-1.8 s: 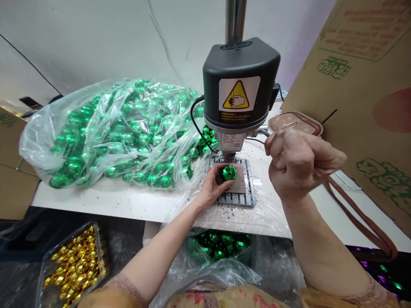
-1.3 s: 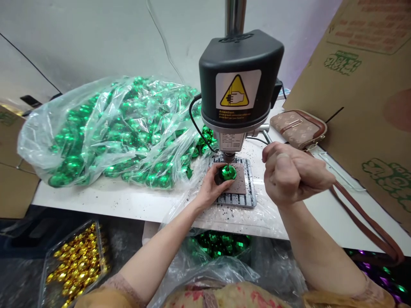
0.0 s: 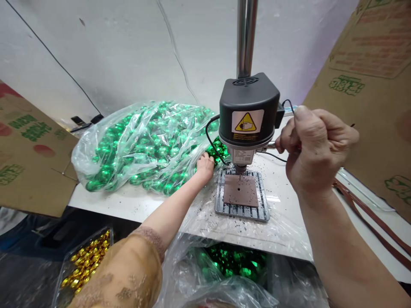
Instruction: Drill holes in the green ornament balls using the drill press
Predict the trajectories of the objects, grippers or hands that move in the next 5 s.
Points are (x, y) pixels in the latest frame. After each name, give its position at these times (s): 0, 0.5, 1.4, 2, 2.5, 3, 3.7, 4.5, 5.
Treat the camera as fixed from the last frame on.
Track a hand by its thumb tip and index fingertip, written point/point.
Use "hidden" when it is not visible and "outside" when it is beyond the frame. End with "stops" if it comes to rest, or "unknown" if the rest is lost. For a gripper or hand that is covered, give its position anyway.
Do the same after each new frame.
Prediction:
green ornament ball: (209, 156) (217, 174) (239, 180) (241, 185) (241, 185) (241, 185) (241, 184) (240, 224) hidden
left hand: (215, 162)/(215, 161) (214, 169)/(213, 164) (240, 185)/(235, 172) (245, 193)/(238, 178) (245, 192)/(238, 178) (246, 190)/(238, 178) (245, 190)/(238, 178) (248, 234)/(243, 218) (210, 182)/(216, 181)
right hand: (295, 110)/(296, 146) (297, 112)/(298, 149) (303, 111)/(300, 150) (297, 108)/(302, 147) (296, 140)/(297, 173) (292, 145)/(301, 177) (284, 164)/(302, 187) (295, 103)/(302, 142) (297, 111)/(299, 148)

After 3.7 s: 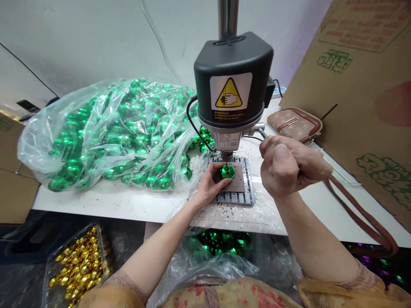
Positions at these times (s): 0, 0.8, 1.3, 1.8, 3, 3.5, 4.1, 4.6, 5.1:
drill press feed lever: (263, 135) (265, 126) (263, 127) (265, 124) (269, 127) (268, 127) (264, 132) (264, 135) (264, 138)
green ornament ball: (227, 172) (226, 212) hidden hidden hidden hidden hidden hidden hidden
green ornament ball: hidden hidden hidden (205, 145) (223, 168) (227, 172) stops
left hand: (232, 178)/(225, 165) (234, 221)/(229, 206) (194, 172)/(201, 170) (211, 147)/(208, 144) (225, 168)/(217, 158) (233, 179)/(225, 165) stops
right hand: (272, 149)/(289, 173) (291, 66)/(295, 120) (292, 79)/(290, 129) (291, 78)/(288, 130) (301, 76)/(292, 129) (290, 85)/(291, 136) (283, 128)/(287, 163) (270, 148)/(287, 173) (263, 158)/(278, 179)

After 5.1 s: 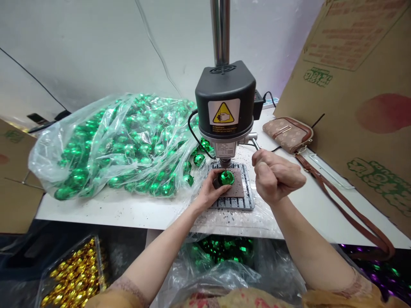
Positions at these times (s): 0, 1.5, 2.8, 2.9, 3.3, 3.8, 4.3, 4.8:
drill press feed lever: (256, 146) (260, 138) (259, 139) (257, 140) (255, 141) (255, 143) (256, 144) (255, 141)
green ornament ball: (199, 159) (206, 172) (228, 178) (228, 177) (227, 178) (226, 178) (226, 178) (217, 252)
left hand: (232, 185)/(225, 171) (202, 167)/(200, 160) (231, 182)/(225, 170) (231, 182)/(225, 170) (231, 183)/(225, 170) (231, 183)/(226, 171) (231, 183)/(225, 171) (225, 274)/(224, 257)
right hand: (256, 163)/(271, 182) (276, 107)/(275, 145) (268, 129)/(275, 161) (269, 133)/(275, 164) (268, 142)/(274, 170) (268, 158)/(280, 176) (264, 150)/(274, 175) (273, 111)/(273, 146)

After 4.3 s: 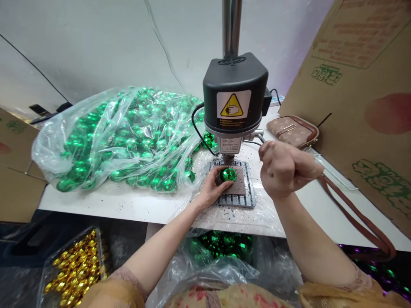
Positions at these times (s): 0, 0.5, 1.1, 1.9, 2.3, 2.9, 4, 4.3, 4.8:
drill press feed lever: (262, 141) (262, 137) (263, 137) (266, 136) (268, 135) (268, 135) (262, 139) stops
green ornament ball: (228, 175) (217, 248) hidden hidden hidden hidden hidden hidden hidden
green ornament ball: (190, 177) (190, 177) (188, 177) (217, 173) (223, 174) (229, 176) stops
left hand: (233, 181)/(227, 169) (224, 270)/(224, 253) (188, 182)/(194, 173) (222, 179)/(220, 164) (228, 181)/(222, 165) (234, 179)/(227, 166) stops
right hand: (271, 147)/(279, 173) (284, 106)/(281, 143) (285, 109)/(280, 146) (286, 113)/(283, 149) (285, 114)/(284, 150) (285, 112)/(283, 148) (269, 150)/(283, 174) (266, 153)/(283, 176) (277, 120)/(281, 155)

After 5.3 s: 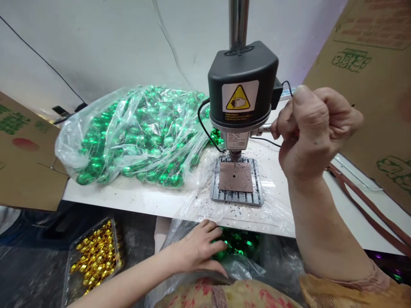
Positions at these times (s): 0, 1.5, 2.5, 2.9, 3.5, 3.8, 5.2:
drill press feed lever: (271, 129) (275, 128) (274, 129) (272, 132) (272, 134) (273, 137) (269, 128)
green ornament ball: hidden (229, 167) (237, 171) (236, 172) (237, 172) (237, 172) (203, 244)
left hand: (229, 263)/(227, 242) (230, 170)/(227, 158) (241, 178)/(236, 163) (241, 178)/(236, 163) (241, 179)/(236, 163) (241, 179)/(236, 164) (204, 145)/(208, 144)
right hand: (296, 90)/(296, 132) (299, 95)/(295, 137) (291, 120)/(293, 155) (286, 134)/(292, 163) (276, 146)/(291, 170) (274, 151)/(287, 175) (293, 106)/(293, 144)

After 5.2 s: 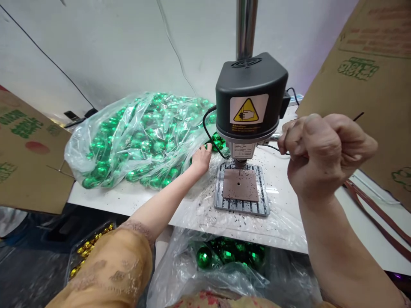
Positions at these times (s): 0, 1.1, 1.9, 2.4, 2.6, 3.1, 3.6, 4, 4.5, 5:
green ornament ball: (209, 149) (223, 176) (238, 176) (240, 179) (240, 179) (240, 180) (241, 179) (241, 179) (239, 180) (220, 249)
left hand: (208, 151)/(212, 150) (223, 173)/(218, 163) (242, 184)/(236, 167) (245, 186)/(238, 171) (245, 187)/(239, 171) (245, 187)/(240, 172) (245, 187)/(239, 172) (245, 187)/(240, 172) (244, 186)/(236, 172) (218, 270)/(227, 256)
right hand: (304, 119)/(304, 157) (305, 122)/(306, 158) (308, 125)/(310, 158) (304, 105)/(307, 147) (305, 96)/(310, 139) (299, 136)/(302, 173) (289, 151)/(301, 180) (283, 158)/(303, 183) (301, 113)/(305, 153) (312, 103)/(313, 143)

